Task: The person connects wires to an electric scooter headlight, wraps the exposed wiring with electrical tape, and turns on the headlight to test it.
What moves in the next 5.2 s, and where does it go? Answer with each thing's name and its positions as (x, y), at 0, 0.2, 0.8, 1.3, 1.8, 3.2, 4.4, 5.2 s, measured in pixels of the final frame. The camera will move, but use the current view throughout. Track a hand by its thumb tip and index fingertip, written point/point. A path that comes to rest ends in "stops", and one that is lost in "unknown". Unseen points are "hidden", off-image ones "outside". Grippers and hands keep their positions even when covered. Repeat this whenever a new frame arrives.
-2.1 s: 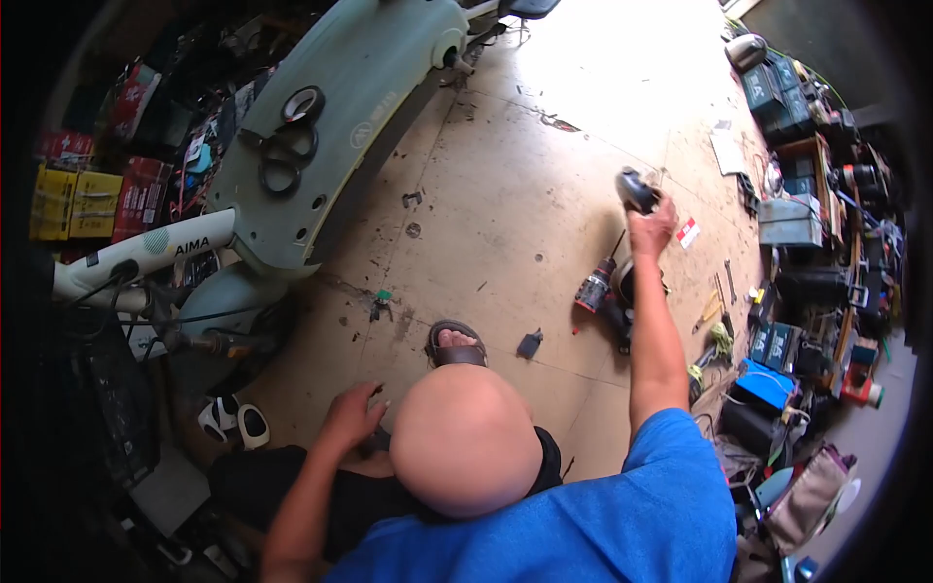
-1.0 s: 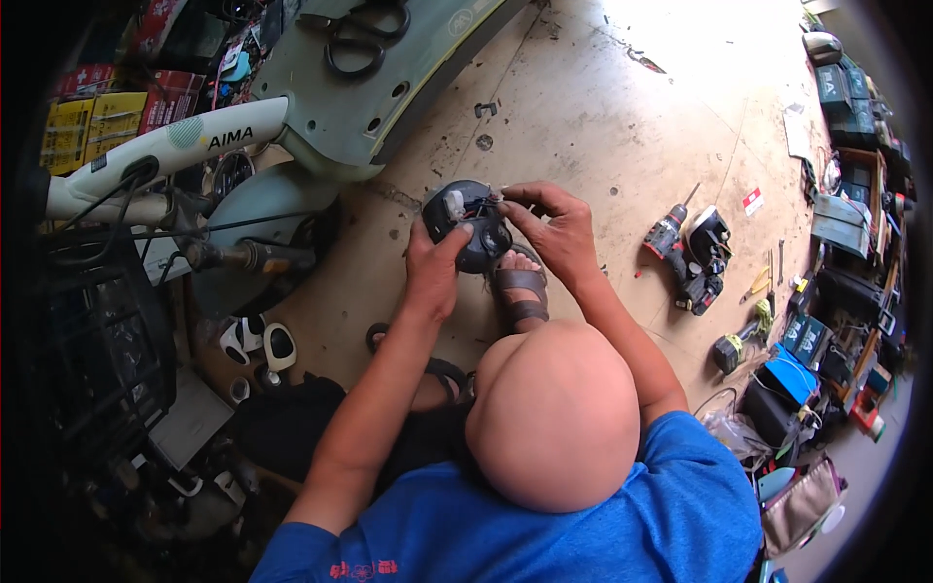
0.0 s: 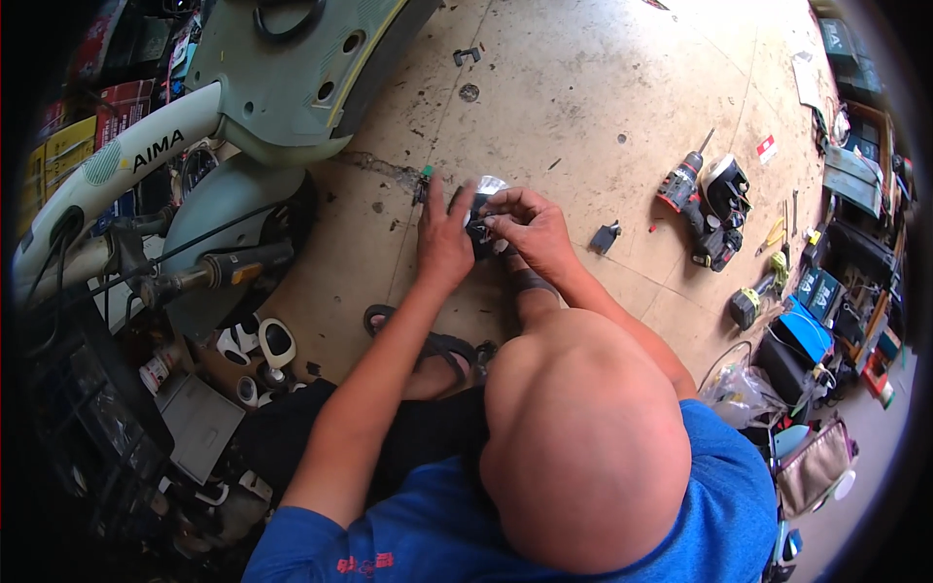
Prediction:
black-handled scissors: (289, 15) (289, 15) (289, 15) (284, 45) (446, 139) (488, 225) (514, 220) hidden
short thin wire leads: (484, 217) (477, 222) (460, 236) (451, 227) (451, 228) (450, 224) (421, 213) (203, 451)
left hand: (459, 230)/(464, 181) (466, 234)/(474, 211) (466, 237)/(455, 245) (456, 231)/(457, 228) (457, 234)/(456, 231) (455, 228)/(451, 219) (430, 217)/(431, 215) (240, 462)/(232, 428)
right hand: (495, 220)/(493, 202) (489, 225)/(487, 212) (339, 28)/outside (285, 14)/(288, 8) (461, 206)/(428, 137) (510, 233)/(506, 222) (533, 232)/(532, 208) (206, 493)/(194, 433)

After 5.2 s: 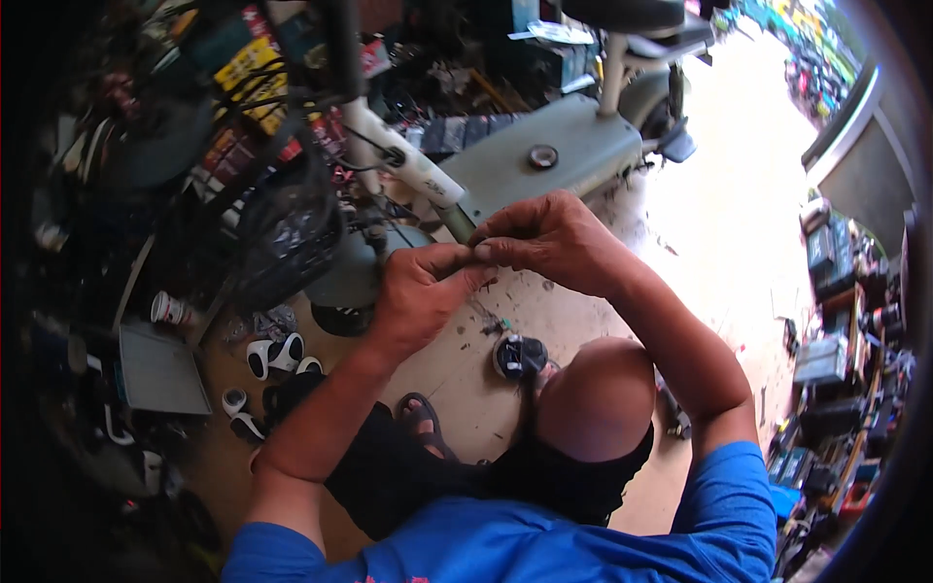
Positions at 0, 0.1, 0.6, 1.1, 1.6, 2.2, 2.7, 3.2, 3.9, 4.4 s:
short thin wire leads: (475, 252) (446, 257) (432, 271) (482, 227) (450, 278) (440, 275) (502, 189) (437, 259) (424, 258) (426, 262)
left hand: (486, 267)/(486, 261) (455, 272)/(461, 263) (432, 288)/(438, 290) (457, 315)/(456, 312) (449, 295)/(458, 285) (437, 284)/(454, 288) (494, 366)/(498, 356) (428, 282)/(434, 267) (416, 281)/(424, 275) (418, 283)/(429, 275)
right hand: (488, 250)/(483, 243) (458, 254)/(458, 246) (435, 271)/(440, 258) (484, 209)/(488, 204) (447, 270)/(445, 253) (440, 275)/(436, 261) (502, 187)/(500, 177) (441, 253)/(439, 236) (432, 259)/(429, 246) (432, 263)/(430, 247)

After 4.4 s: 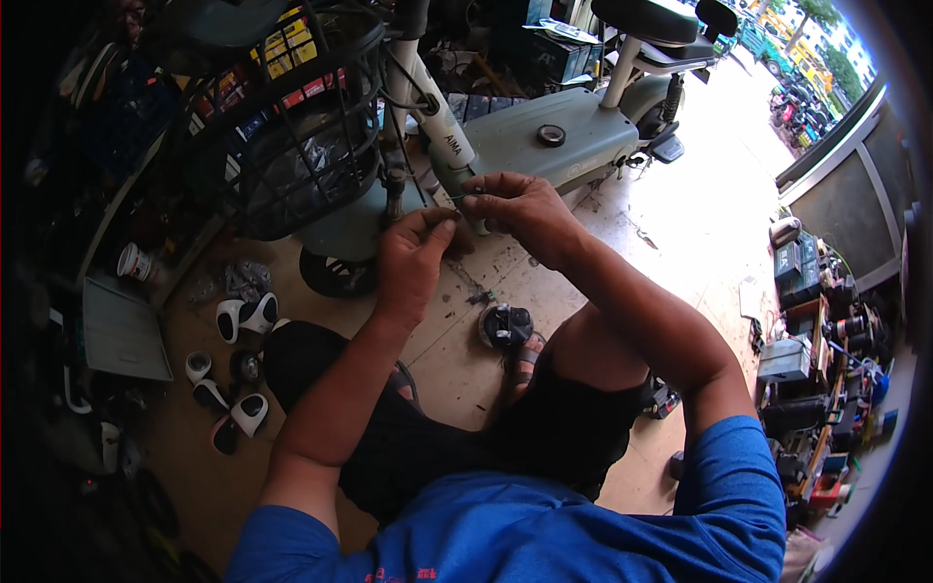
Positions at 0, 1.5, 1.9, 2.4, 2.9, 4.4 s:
short thin wire leads: (461, 203) (459, 218) (497, 162) (466, 198) (494, 171) (462, 221)
left hand: (451, 222)/(461, 217) (456, 237)/(469, 246) (519, 326)/(516, 302) (463, 203)/(472, 208) (469, 236)/(465, 219) (453, 226)/(453, 223)
right hand: (471, 203)/(464, 190) (464, 206)/(458, 198) (512, 159)/(504, 154) (471, 194)/(464, 184) (507, 167)/(502, 162) (477, 222)/(469, 214)

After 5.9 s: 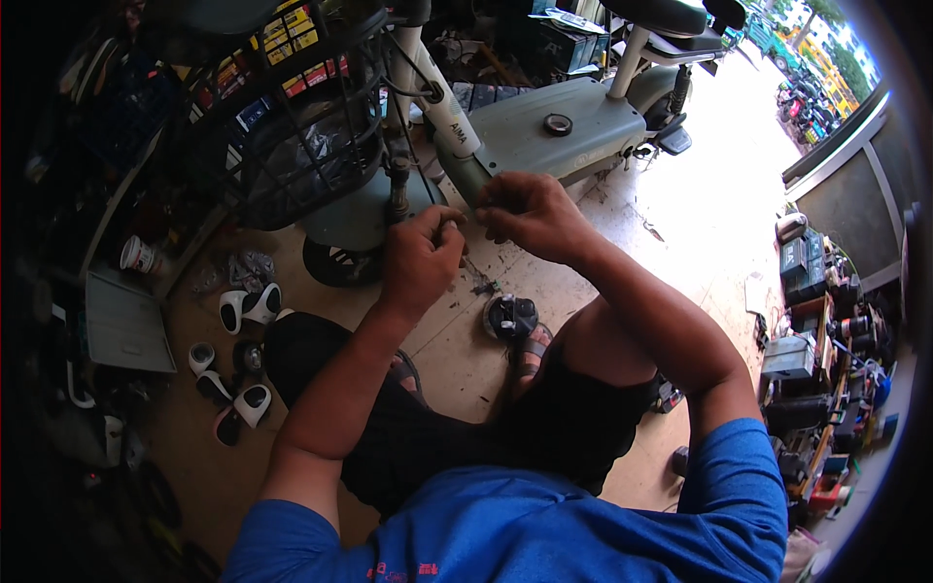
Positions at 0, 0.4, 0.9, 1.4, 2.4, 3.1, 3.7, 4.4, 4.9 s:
short thin wire leads: (468, 214) (466, 217) (502, 158) (470, 195) (488, 201) (405, 242) (383, 200) (157, 96) hidden
pale green electric scooter with black basket: (484, 147) (484, 147) (484, 147) (484, 147) (484, 147) (484, 147) (484, 147) (484, 147) (458, 118)
left hand: (453, 226)/(462, 219) (455, 225)/(463, 224) (486, 271)/(478, 241) (463, 199)/(466, 194) (464, 196)/(458, 195) (416, 252)/(412, 219) (368, 219)/(369, 152) (152, 117)/(164, 76) unknown
right hand: (485, 216)/(479, 207) (480, 222)/(477, 212) (517, 165)/(512, 158) (478, 201)/(476, 195) (503, 192)/(501, 192) (439, 261)/(407, 229) (420, 217)/(409, 203) unknown

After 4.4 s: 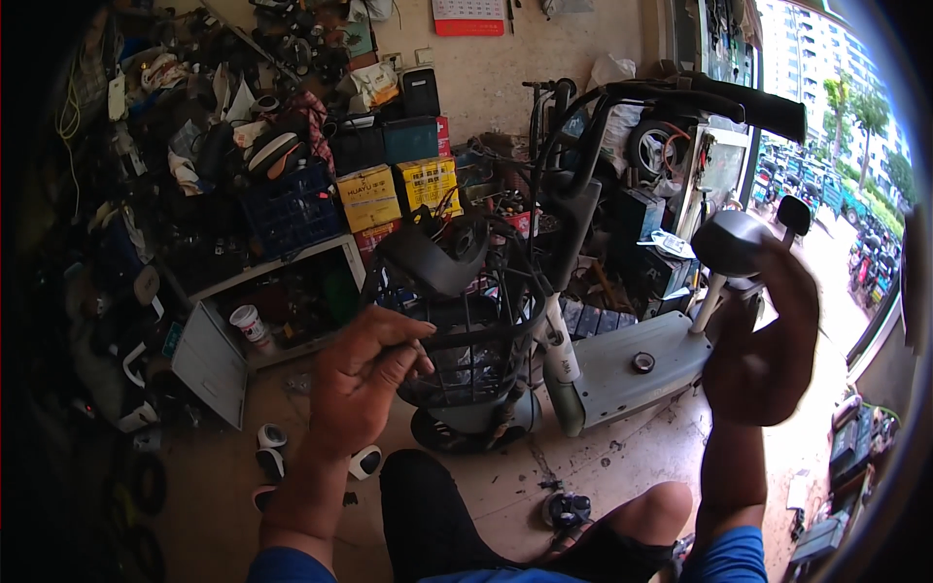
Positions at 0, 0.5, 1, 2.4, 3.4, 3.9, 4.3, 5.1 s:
short thin wire leads: (424, 343) (369, 205) (440, 211) (456, 229) (471, 219) (475, 215) (482, 204) (500, 220)
left hand: (417, 352)/(432, 333) (363, 205)/(374, 197) (435, 208)/(446, 203) (445, 210)/(453, 204) (458, 207)/(463, 188) (457, 207)/(457, 168) (473, 201)/(496, 143) (490, 216)/(492, 175)
right hand: (737, 289)/(764, 245) (787, 131)/(786, 108) (803, 144)/(801, 126) (484, 241)/(492, 236) (495, 233)/(485, 235) (503, 224)/(503, 219) (509, 218)/(504, 192) (520, 233)/(515, 214)

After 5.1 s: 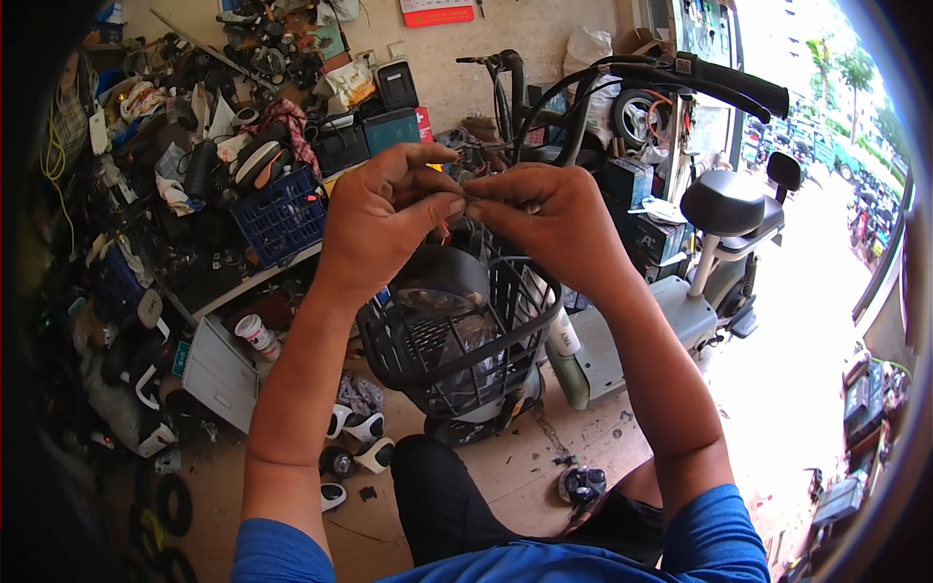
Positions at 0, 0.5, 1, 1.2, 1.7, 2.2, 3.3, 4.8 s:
short thin wire leads: (465, 200) (473, 149) (506, 162) (515, 162) (535, 162) (533, 163) (521, 155) (443, 213)
left hand: (453, 197)/(452, 158) (445, 139)/(460, 132) (497, 156)/(501, 151) (507, 155)/(509, 149) unknown
right hand: (485, 210)/(479, 192) (513, 166)/(505, 167) (523, 176)/(519, 178) (538, 176)/(541, 171) (553, 180)/(560, 170) (553, 181)/(560, 171) (535, 174)/(537, 161) (449, 216)/(471, 195)

